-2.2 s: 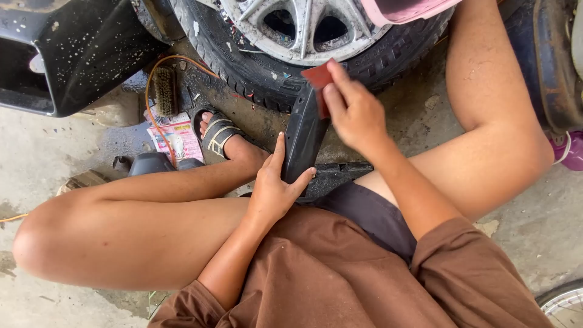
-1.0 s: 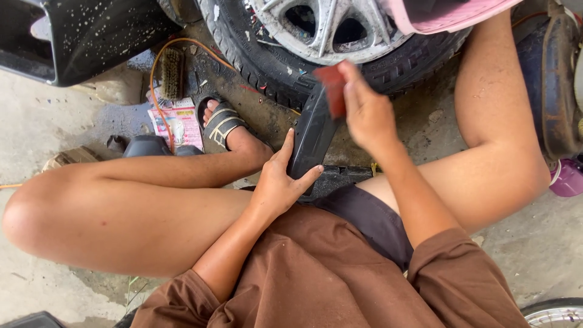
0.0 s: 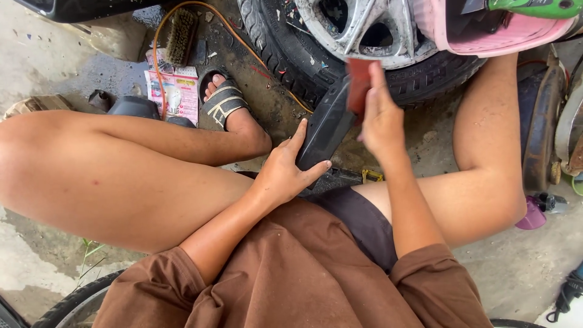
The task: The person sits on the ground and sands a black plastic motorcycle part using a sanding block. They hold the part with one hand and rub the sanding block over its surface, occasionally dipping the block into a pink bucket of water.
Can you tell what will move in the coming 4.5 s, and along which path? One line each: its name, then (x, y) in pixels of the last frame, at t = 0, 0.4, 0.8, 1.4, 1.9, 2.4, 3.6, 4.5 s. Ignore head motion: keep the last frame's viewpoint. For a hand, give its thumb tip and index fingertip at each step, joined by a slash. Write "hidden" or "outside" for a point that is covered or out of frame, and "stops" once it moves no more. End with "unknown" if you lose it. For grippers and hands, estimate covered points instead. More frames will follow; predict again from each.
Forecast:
red sanding block: (359, 84) (361, 83) (364, 81) (375, 87) (369, 85) (368, 78) (375, 76) (353, 85)
left hand: (327, 162)/(304, 120) (326, 163)/(303, 121) (328, 162)/(304, 120) (323, 163)/(305, 116) (318, 166)/(311, 117) (313, 165)/(312, 118) stops
right hand: (377, 88)/(374, 62) (371, 96)/(371, 67) (377, 92)/(378, 64) (360, 99)/(384, 70) (384, 86)/(367, 70) (377, 87)/(370, 68) (380, 91)/(370, 68) (365, 104)/(347, 82)

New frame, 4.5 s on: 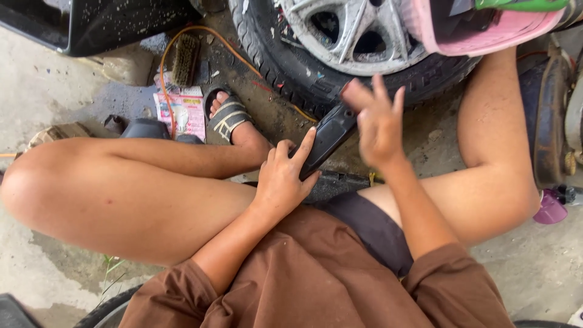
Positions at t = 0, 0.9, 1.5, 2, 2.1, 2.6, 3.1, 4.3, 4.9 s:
red sanding block: (349, 93) (351, 85) (358, 85) (373, 80) (357, 88) (369, 86) (379, 93) (380, 93) (348, 96)
left hand: (316, 173)/(310, 129) (326, 165)/(302, 126) (328, 165)/(303, 127) (329, 168)/(305, 123) (329, 168)/(303, 125) (327, 170)/(303, 124) (324, 170)/(306, 126) (323, 172)/(313, 128) (328, 167)/(303, 123)
right hand: (362, 110)/(343, 90) (362, 103)/(349, 80) (366, 106)/(358, 83) (379, 91)/(374, 74) (361, 107)/(360, 82) (376, 97)/(369, 76) (389, 97)/(385, 86) (389, 90)/(378, 80) (355, 105)/(355, 73)

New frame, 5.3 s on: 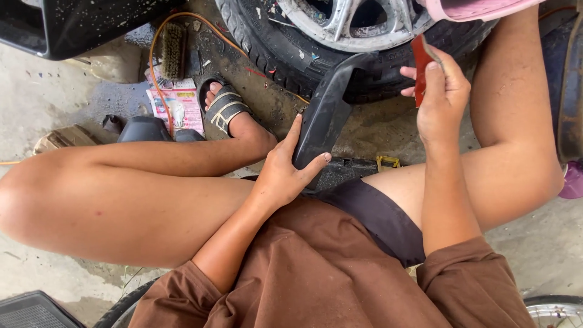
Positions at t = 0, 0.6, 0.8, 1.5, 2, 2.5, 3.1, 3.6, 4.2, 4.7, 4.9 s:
black plastic motorcycle part: (323, 114) (326, 108) (326, 107) (330, 104) (360, 113) (423, 132) (458, 114) (454, 122) (446, 107) (441, 120) (441, 118)
red sanding block: (422, 67) (383, 48) (386, 52) (401, 51) (412, 62) (478, 74) (516, 64) (521, 62) (501, 72) (490, 60) (498, 60)
left hand: (326, 156)/(299, 113) (327, 150)/(300, 112) (327, 151)/(299, 113) (329, 152)/(305, 117) (362, 171)/(335, 121) (385, 195)/(396, 122) (422, 186)/(427, 99) (417, 191)/(424, 109) (414, 182)/(414, 93) (413, 189)/(414, 103) (415, 185)/(416, 97)
right hand: (433, 64)/(421, 44) (378, 64)/(382, 40) (376, 66)/(381, 44) (406, 61)/(403, 38) (428, 59)/(417, 29) (535, 75)/(487, 43) (564, 96)/(513, 42) (572, 84)/(535, 31) (536, 103)/(492, 46) (523, 85)/(494, 44) (524, 86)/(497, 43)

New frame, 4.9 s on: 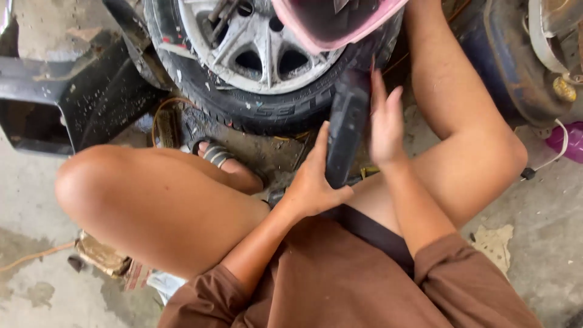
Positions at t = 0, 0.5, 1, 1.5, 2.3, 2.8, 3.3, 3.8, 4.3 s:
black plastic motorcycle part: (347, 126) (331, 142) (293, 148) (273, 150) (281, 155) (283, 159) (274, 160) (277, 133) (275, 135)
red sanding block: (373, 69) (375, 80) (351, 78) (263, 129) (273, 134) (275, 137) (273, 142) (291, 115) (289, 129)
left hand: (345, 186)/(324, 115) (333, 197)/(327, 139) (299, 184)/(289, 145) (274, 182)/(257, 144) (278, 193)/(265, 149) (278, 190)/(267, 147) (265, 174)/(248, 140) (267, 161)/(257, 120) (265, 153)/(257, 120)
right hand: (396, 82)/(372, 57) (394, 76)/(373, 69) (358, 83)/(356, 62) (275, 140)/(261, 132) (283, 143)/(274, 137) (278, 155)/(270, 141) (277, 164)/(266, 142) (276, 132)/(282, 102) (275, 147)/(280, 116)

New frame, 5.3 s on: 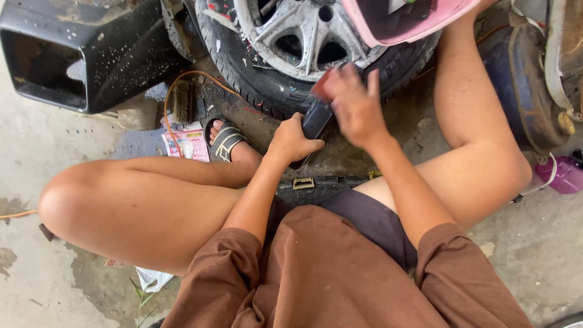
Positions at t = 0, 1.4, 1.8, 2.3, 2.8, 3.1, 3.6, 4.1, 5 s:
black plastic motorcycle part: (317, 118) (322, 115) (326, 110) (326, 115) (325, 112) (322, 115) (327, 110) (324, 107) (324, 115)
red sanding block: (326, 87) (334, 80) (342, 85) (332, 95) (337, 87) (331, 87) (334, 110) (321, 109) (338, 76)
right hand: (331, 101)/(322, 80) (337, 99)/(332, 79) (348, 98)/(340, 85) (334, 112)/(326, 97) (341, 104)/(335, 88) (336, 103)/(326, 88) (340, 127)/(331, 111) (325, 124)/(318, 108) (342, 91)/(336, 74)

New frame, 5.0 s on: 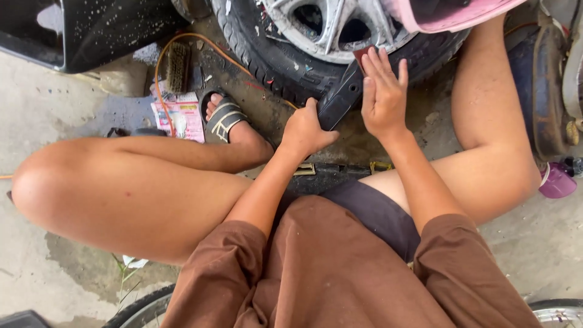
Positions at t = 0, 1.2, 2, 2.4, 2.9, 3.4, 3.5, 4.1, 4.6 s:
black plastic motorcycle part: (340, 100) (343, 94) (329, 104) (330, 106) (340, 117) (336, 91) (339, 103) (348, 83) (307, 69)
red sanding block: (364, 59) (366, 47) (349, 58) (350, 49) (345, 72) (349, 71) (356, 57) outside outside
left hand: (335, 134)/(317, 115) (336, 134)/(318, 109) (338, 132)/(318, 116) (337, 133)/(318, 117) (345, 131)/(327, 114) (329, 127)/(322, 111) (333, 127)/(322, 112) (342, 133)/(326, 118) (332, 123)/(304, 98)
right hand: (368, 78)/(362, 57) (375, 64)/(365, 44) (322, 65)/(361, 42) (327, 50)/(361, 37) (322, 73)/(359, 49) (319, 91)/(358, 67) (339, 59)/(366, 45) outside outside

